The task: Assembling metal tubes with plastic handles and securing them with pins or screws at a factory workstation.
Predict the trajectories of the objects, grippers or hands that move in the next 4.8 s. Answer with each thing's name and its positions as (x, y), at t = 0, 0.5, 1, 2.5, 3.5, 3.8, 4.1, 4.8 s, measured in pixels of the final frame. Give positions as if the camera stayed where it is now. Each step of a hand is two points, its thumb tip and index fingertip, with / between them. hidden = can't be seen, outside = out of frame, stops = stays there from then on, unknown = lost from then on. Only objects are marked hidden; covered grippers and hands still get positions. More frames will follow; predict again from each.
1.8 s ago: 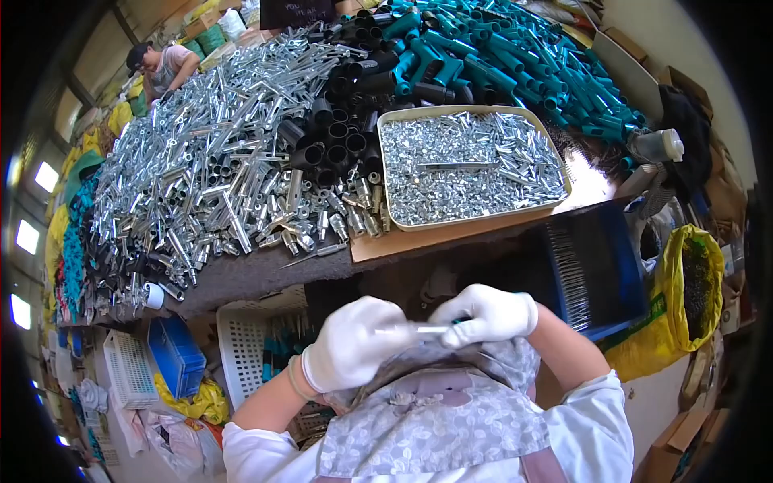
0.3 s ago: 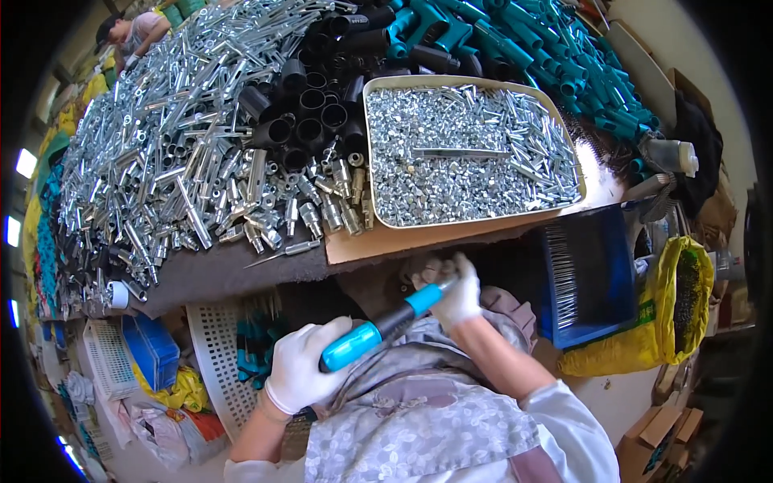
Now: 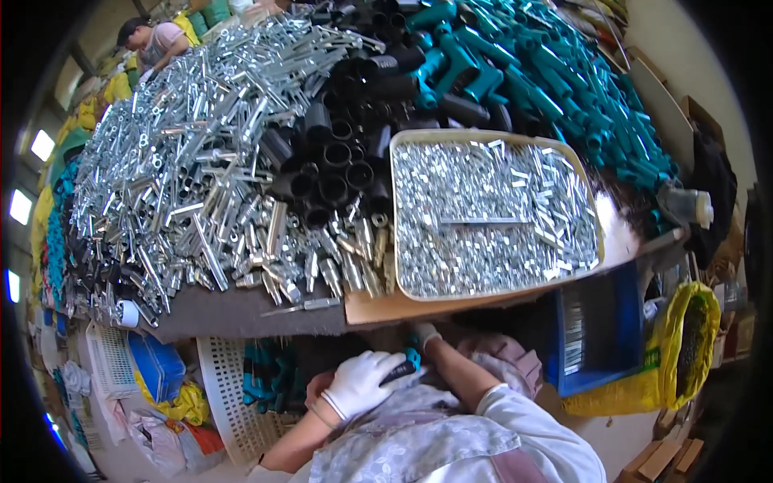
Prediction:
assembled teal and black tool: (402, 366) (414, 357) (435, 335) (221, 382) hidden hidden hidden hidden
wide slotted metal tube: hidden hidden hidden hidden hidden hidden (285, 247) (377, 401)
left hand: (401, 382)/(401, 360) (412, 369)/(409, 347) (436, 351)/(429, 333) (230, 406)/(211, 382) (270, 337)/(275, 314) (291, 237)/(277, 218) (280, 263)/(275, 232) (223, 261)/(206, 232)
right hand: (406, 329)/(404, 325) (403, 325)/(398, 325) (421, 330)/(421, 331) (475, 318)/(464, 314) (426, 178)/(417, 170) (316, 216)/(303, 208) (295, 245)/(281, 229) (376, 424)/(367, 383)

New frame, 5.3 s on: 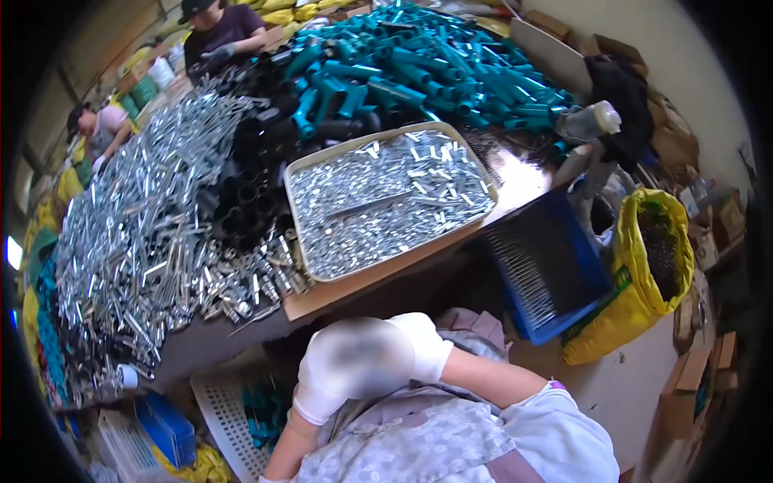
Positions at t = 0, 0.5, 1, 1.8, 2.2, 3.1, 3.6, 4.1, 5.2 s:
wide slotted metal tube: (343, 359) (361, 347) (356, 338) (353, 340) (350, 338) (346, 332) (338, 332) (340, 331) (343, 346)
left hand: (361, 356)/(358, 338) (357, 353)/(335, 308) (345, 348)/(318, 310) (339, 350)/(316, 313) (338, 349)/(311, 311) (333, 344)/(304, 310) (324, 345)/(295, 313) (323, 340)/(293, 308) (328, 361)/(311, 322)
right hand: (367, 357)/(375, 343) (481, 215)/(479, 207) (484, 150)/(487, 140) (493, 138)/(489, 134) (499, 146)/(496, 144) (507, 125)/(505, 123) (505, 124)/(503, 122) (516, 121)/(515, 118) (409, 331)/(392, 327)

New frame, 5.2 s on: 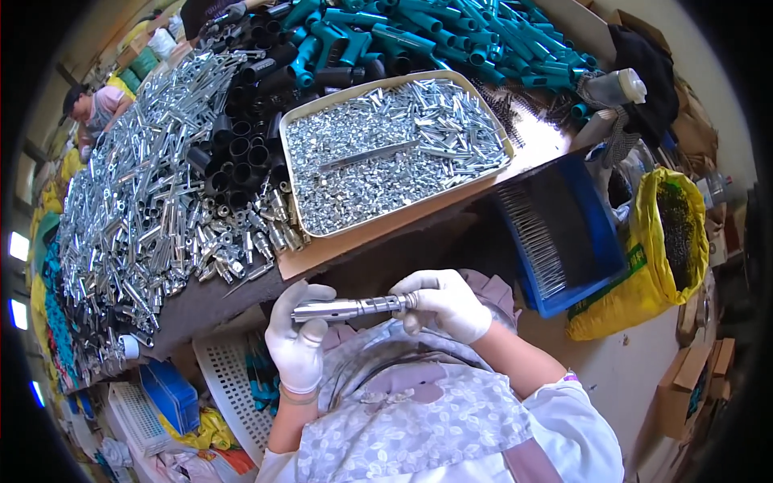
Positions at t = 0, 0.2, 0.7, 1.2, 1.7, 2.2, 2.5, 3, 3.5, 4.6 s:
wide slotted metal tube: (338, 309) (356, 308) (391, 329) (382, 322) (390, 313) (382, 283) (322, 313) (317, 331) (337, 340) (350, 344)
wide coil spring: (399, 302) (405, 298) (415, 323) (402, 312) (411, 302) (399, 250) (335, 274) (340, 297) (370, 315) (379, 326)
thin metal rod with thick end: hidden hidden hidden hidden hidden (424, 294) (372, 321) (399, 283) (395, 302) (398, 317)
left hand: (320, 326)/(304, 283) (338, 326)/(333, 298) (382, 341)/(382, 321) (379, 330)/(378, 313) (389, 321)/(388, 304) (380, 312)/(368, 275) (334, 331)/(316, 301) (329, 347)/(313, 319) (348, 351)/(337, 331) (360, 354)/(353, 330)
right hand: (410, 294)/(392, 289) (426, 291)/(403, 285) (432, 314)/(420, 299) (519, 223)/(516, 220) (523, 228)/(523, 225) (436, 294)/(430, 273) (382, 326)/(373, 307) (419, 281)/(416, 276) (394, 313)/(392, 304) (390, 334)/(388, 312)

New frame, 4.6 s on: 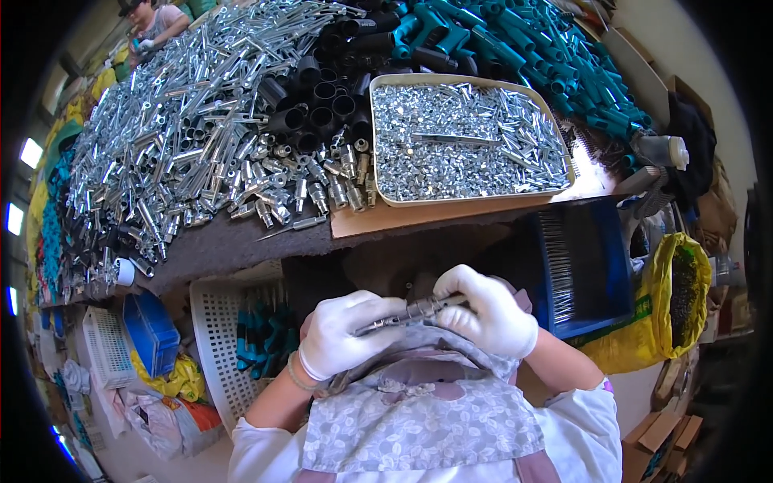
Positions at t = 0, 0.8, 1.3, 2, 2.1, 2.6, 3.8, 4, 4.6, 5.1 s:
wide slotted metal tube: (393, 319) (395, 310) (391, 310) (402, 289) (402, 290) (395, 306) (389, 341) hidden hidden hidden
wide coil spring: (428, 305) (426, 293) (417, 297) (430, 278) (431, 279) (426, 291) hidden hidden hidden hidden
teal slotted plastic sleeve: hidden hidden hidden hidden (608, 87) (547, 108) (424, 333) (420, 337) (409, 297) (397, 298)
left hand: (397, 331)/(399, 305) (396, 323)/(393, 299) (392, 320)/(389, 299) (401, 305)/(399, 281) (400, 307)/(399, 284) (391, 323)/(390, 297) (413, 359)/(417, 320) (424, 361)/(431, 319) (404, 321)/(402, 286) (395, 322)/(386, 288)
right hand: (437, 316)/(441, 294) (439, 326)/(431, 292) (478, 275)/(467, 252) (573, 87)/(583, 87) (596, 86)/(604, 83) (529, 131)/(526, 104) (438, 336)/(428, 309) (430, 340)/(418, 311) (517, 132)/(515, 132) (459, 94)/(466, 93)

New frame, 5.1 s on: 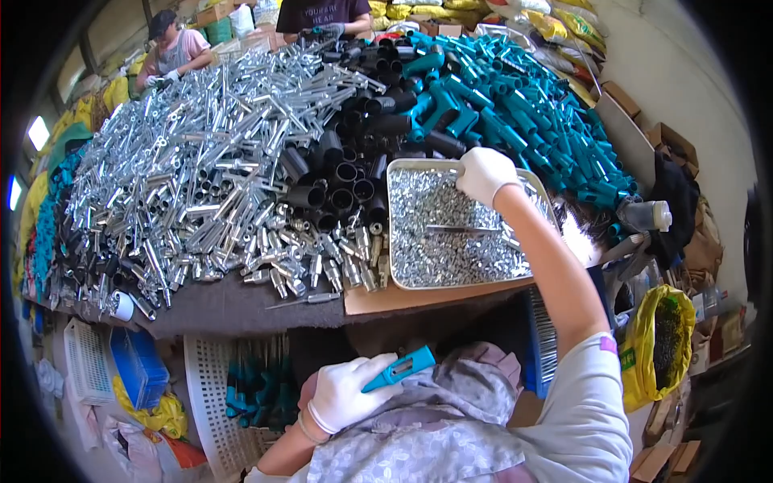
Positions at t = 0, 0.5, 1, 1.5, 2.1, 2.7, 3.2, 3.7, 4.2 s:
teal slotted plastic sleeve: (401, 368) (378, 377) (398, 385) (417, 371) (422, 371) (421, 378) (404, 380) (420, 367) (404, 357)
left hand: (398, 389)/(392, 360) (387, 390)/(384, 358) (404, 400)/(401, 373) (391, 389)/(402, 358) (408, 393)/(411, 360) (401, 395)/(410, 351) (402, 394)/(408, 342) (409, 392)/(400, 342) (396, 383)/(390, 351)
right hand: (462, 177)/(467, 175) (405, 378)/(401, 369) (415, 389)/(420, 366) (434, 302)/(441, 281) (461, 243)/(465, 239) (419, 360)/(419, 348) (418, 388)/(410, 364) (448, 313)/(452, 302) (476, 261)/(476, 256)

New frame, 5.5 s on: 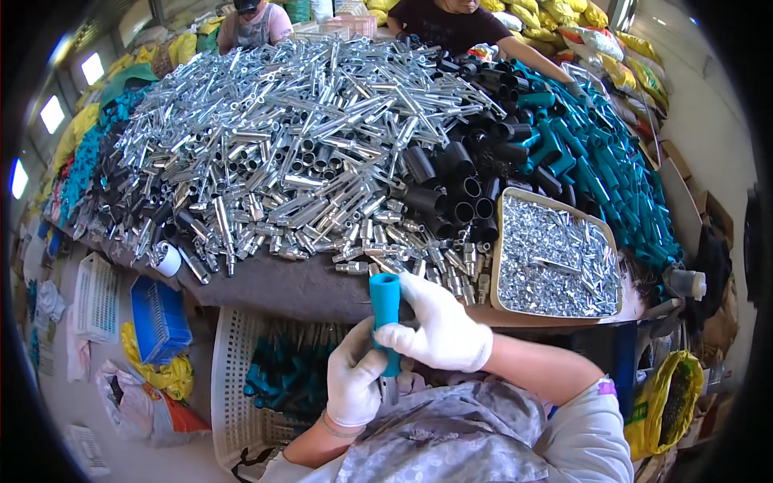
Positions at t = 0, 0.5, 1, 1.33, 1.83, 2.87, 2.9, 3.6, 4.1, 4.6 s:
wide slotted metal tube: (389, 389) (383, 388) (377, 388) (383, 398) (445, 413) hidden hidden hidden hidden hidden
teal slotted plastic sleeve: (386, 320) (374, 345) (403, 327) (406, 336) (475, 366) (506, 377) (504, 374) (463, 361) (470, 356) (456, 364)
black plastic grip sleeve: (419, 164) (419, 164) (420, 156) (434, 165) (511, 316) (513, 375) (511, 372) (498, 349) (477, 352) (461, 361)
narrow dark coil spring: hidden hidden hidden hidden hidden hidden hidden hidden (509, 339) (493, 343)
teal pistol-grip handle: hidden hidden hidden hidden hidden hidden hidden hidden (525, 142) (601, 235)
left hand: (386, 347)/(390, 317) (384, 367)/(370, 328) (392, 347)/(400, 324) (397, 355)/(405, 334) (478, 384)/(468, 358) (508, 399)/(515, 366) (508, 395)/(513, 363) (485, 377)/(488, 331) (480, 381)/(477, 333) (465, 392)/(458, 344)
right hand: (381, 336)/(392, 305) (399, 345)/(388, 323) (412, 176)/(431, 163) (436, 182)/(444, 145) (519, 337)/(528, 277) (633, 256)/(630, 252) (635, 255)/(632, 250) (533, 350)/(535, 338) (540, 156)/(532, 144) (623, 229)/(594, 218)

